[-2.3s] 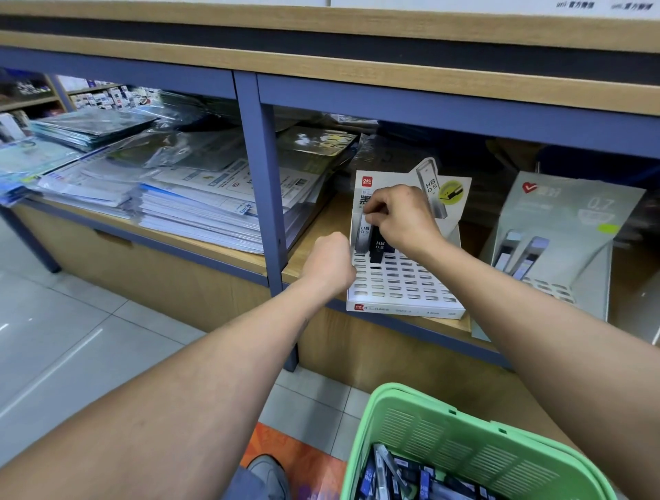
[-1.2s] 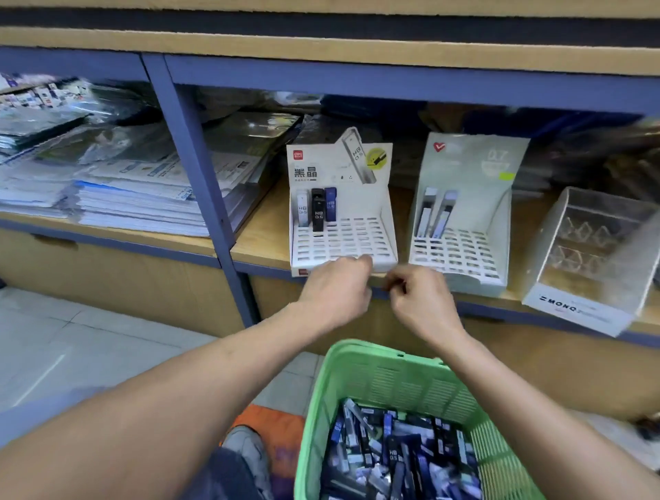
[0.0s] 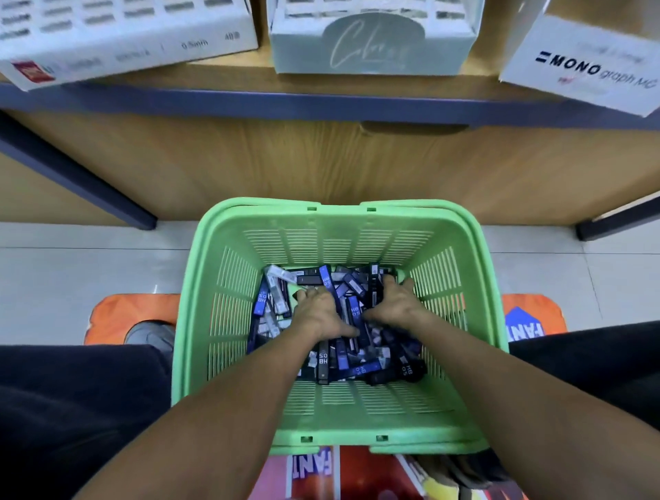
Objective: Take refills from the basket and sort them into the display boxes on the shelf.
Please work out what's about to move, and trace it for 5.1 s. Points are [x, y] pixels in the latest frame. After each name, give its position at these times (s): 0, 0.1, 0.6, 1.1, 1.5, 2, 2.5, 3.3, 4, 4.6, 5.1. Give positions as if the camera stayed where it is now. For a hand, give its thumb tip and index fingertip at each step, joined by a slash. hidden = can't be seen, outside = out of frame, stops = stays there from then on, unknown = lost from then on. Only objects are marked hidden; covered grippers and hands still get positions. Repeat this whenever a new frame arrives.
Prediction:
bunch of lead refill cases: hidden [342, 299] [335, 299] [326, 293] [319, 296] [308, 284] [299, 274] [304, 273] [325, 341] [315, 305] [250, 209]
black lead refill case: hidden hidden hidden hidden hidden hidden hidden hidden hidden [336, 295] [315, 192]
left hand: [360, 329]/[329, 311] [362, 326]/[332, 316] [361, 287]/[332, 297] [348, 287]/[328, 292] [339, 285]/[323, 284] [339, 295]/[324, 280] [329, 287]/[313, 272] [335, 293]/[320, 277] [354, 364]/[335, 330] [347, 306]/[323, 283] [293, 224]/[306, 202]
right hand: [360, 322]/[384, 277] [357, 322]/[381, 281] [352, 321]/[362, 294] [334, 332]/[343, 306] [348, 301]/[354, 278] [345, 330]/[315, 291] [351, 340]/[333, 314] [342, 327]/[327, 297] [349, 317]/[307, 305] [338, 292]/[332, 266] [330, 178]/[319, 146]

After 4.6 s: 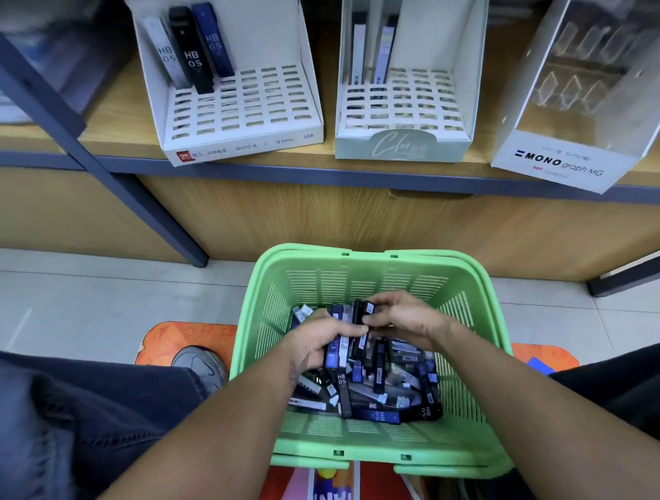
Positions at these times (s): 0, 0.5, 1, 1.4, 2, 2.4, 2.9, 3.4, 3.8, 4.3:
bunch of lead refill cases: [345, 335] [310, 248] [262, 143] [214, 105] [105, 82] [121, 87] [108, 75] [118, 90] [99, 63] [113, 96]
black lead refill case: [365, 325] [367, 236] [313, 85] [274, 33] outside [128, 22] [104, 4] outside stops
black lead refill case: hidden [330, 245] [286, 174] [239, 99] [206, 84] [183, 74] [153, 60] [190, 53] [194, 29] [197, 46]
white lead refill case: hidden hidden hidden hidden hidden hidden hidden [144, 98] [121, 59] hidden
left hand: [374, 335]/[352, 318] [342, 259]/[349, 246] [297, 166]/[295, 136] [247, 98]/[251, 95] [132, 49]/[126, 46] [141, 52]/[143, 51] [147, 55]/[154, 51] [159, 80]/[175, 73] [132, 45]/[138, 36] [132, 72]/[128, 66]
right hand: [366, 325]/[360, 303] [370, 228]/[363, 207] [344, 88]/[327, 58] [314, 43]/[305, 14] [179, 9]/outside [183, 30]/[169, 18] outside [180, 4]/outside [175, 36]/[165, 23] [191, 1]/outside

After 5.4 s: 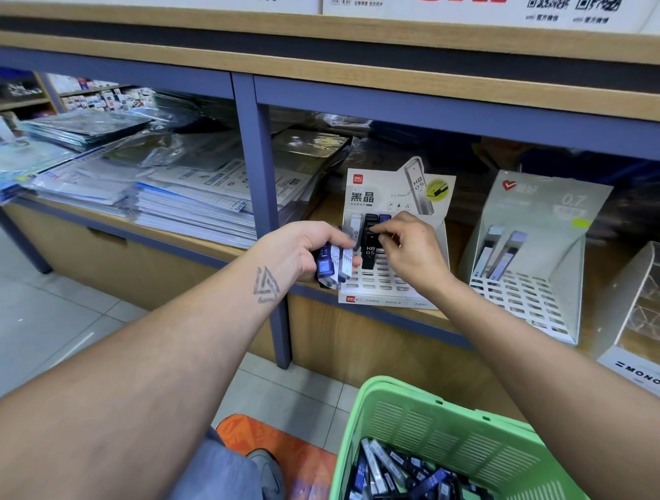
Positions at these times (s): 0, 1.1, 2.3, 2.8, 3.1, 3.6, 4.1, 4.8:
bunch of lead refill cases: [333, 264] [320, 263] [316, 259] [315, 259] [319, 259] [337, 253] [334, 252] [317, 258]
white lead refill case: [346, 262] [367, 240] [353, 228] [352, 232] [352, 236] hidden hidden hidden
white lead refill case: hidden hidden hidden hidden [327, 260] [345, 255] [355, 235] [353, 240]
left hand: [352, 254]/[355, 252] [339, 255]/[340, 256] [336, 246]/[331, 246] [336, 247]/[331, 246] [340, 245]/[337, 245] [365, 228]/[367, 232] [362, 219]/[358, 227] [334, 245]/[333, 246]
right hand: [383, 234]/[374, 223] [380, 223]/[380, 211] [357, 220]/[350, 211] [357, 219]/[350, 217] [360, 216]/[352, 216] [341, 250]/[354, 239] [368, 254]/[364, 242] [359, 225]/[350, 221]

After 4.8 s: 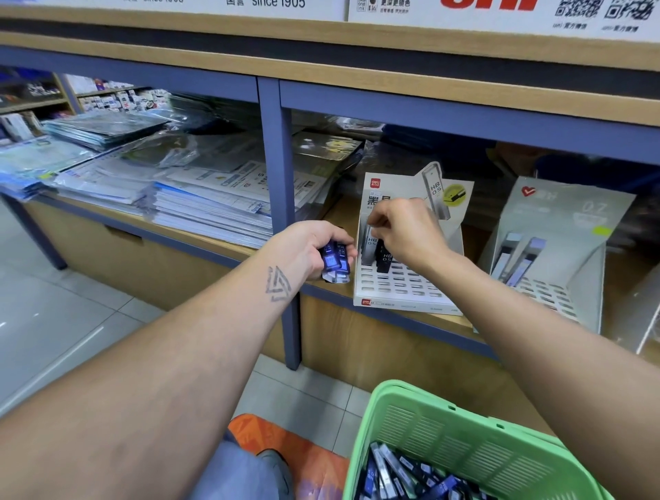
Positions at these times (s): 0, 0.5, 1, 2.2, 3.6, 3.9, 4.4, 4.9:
bunch of lead refill cases: [335, 261] [338, 261] [358, 254] [359, 269] [371, 271] [369, 261] [371, 265] [372, 271]
blue lead refill case: hidden [345, 260] [371, 249] [407, 233] hidden [408, 239] stops
blue lead refill case: hidden hidden [350, 258] [360, 261] [393, 245] [420, 235] [425, 240] [412, 238]
left hand: [352, 248]/[351, 250] [354, 249]/[353, 250] [376, 239]/[382, 239] [387, 243]/[374, 248] [399, 215]/[396, 242] [397, 230]/[398, 231] [401, 238]/[395, 248] [371, 263]/[381, 262]
right hand: [376, 229]/[367, 224] [379, 227]/[370, 227] [382, 243]/[389, 238] [421, 223]/[413, 214] [408, 251]/[398, 240] [439, 239]/[424, 230] [448, 215]/[445, 214] [430, 219]/[424, 213]

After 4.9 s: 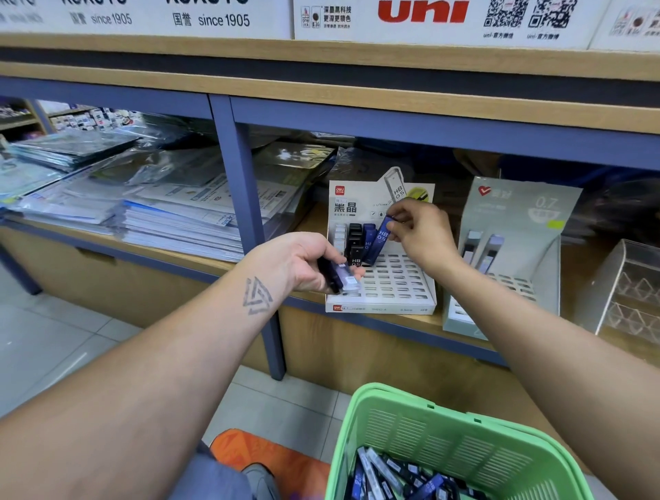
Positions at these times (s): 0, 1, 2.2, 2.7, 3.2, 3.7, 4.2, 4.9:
bunch of lead refill cases: [339, 276] [342, 280] [348, 279] [306, 278] [298, 269] [305, 274] [319, 274] [311, 250]
white lead refill case: [348, 278] [353, 280] [394, 251] [359, 259] [338, 257] [339, 256] hidden hidden
white lead refill case: hidden hidden [355, 281] [311, 277] [305, 269] [314, 273] [335, 271] [344, 254]
left hand: [337, 268]/[348, 267] [362, 267]/[368, 270] [364, 265]/[372, 264] [322, 264]/[323, 271] [310, 261]/[309, 259] [318, 265]/[321, 266] [337, 267]/[346, 267] [343, 255]/[339, 244]
right hand: [393, 222]/[387, 216] [377, 242]/[371, 242] [392, 267]/[393, 221] [364, 241]/[367, 233] [337, 242]/[339, 238] [351, 245]/[336, 238] [357, 265]/[335, 252] [348, 257]/[345, 221]

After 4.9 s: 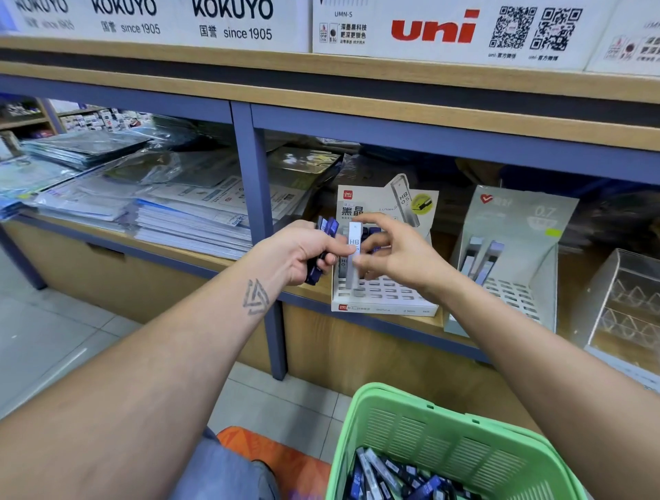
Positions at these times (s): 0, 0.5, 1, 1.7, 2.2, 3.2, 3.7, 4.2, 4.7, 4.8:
bunch of lead refill cases: [321, 250] [307, 264] [309, 263] hidden hidden hidden hidden hidden hidden hidden
blue lead refill case: [330, 232] [307, 264] [311, 260] [372, 254] [392, 247] [388, 246] [388, 246] [388, 246] hidden hidden
black lead refill case: [317, 258] [303, 265] [303, 266] [335, 266] [341, 272] [366, 270] [386, 270] [388, 258] [365, 264] [362, 264]
left hand: [351, 256]/[348, 246] [317, 250]/[317, 251] [317, 255]/[327, 256] [359, 261]/[367, 268] [355, 259]/[361, 269] [367, 262]/[378, 275] [385, 282]/[380, 273] [343, 237]/[349, 233] [347, 250]/[353, 250] [348, 250]/[355, 250]
right hand: [356, 258]/[354, 223] [351, 247]/[345, 241] [354, 247]/[346, 247] [386, 235]/[382, 227] [397, 235]/[387, 222] [391, 251]/[386, 239] [401, 251]/[400, 243] [396, 242]/[395, 232] [370, 249]/[365, 240] [366, 251]/[361, 243]

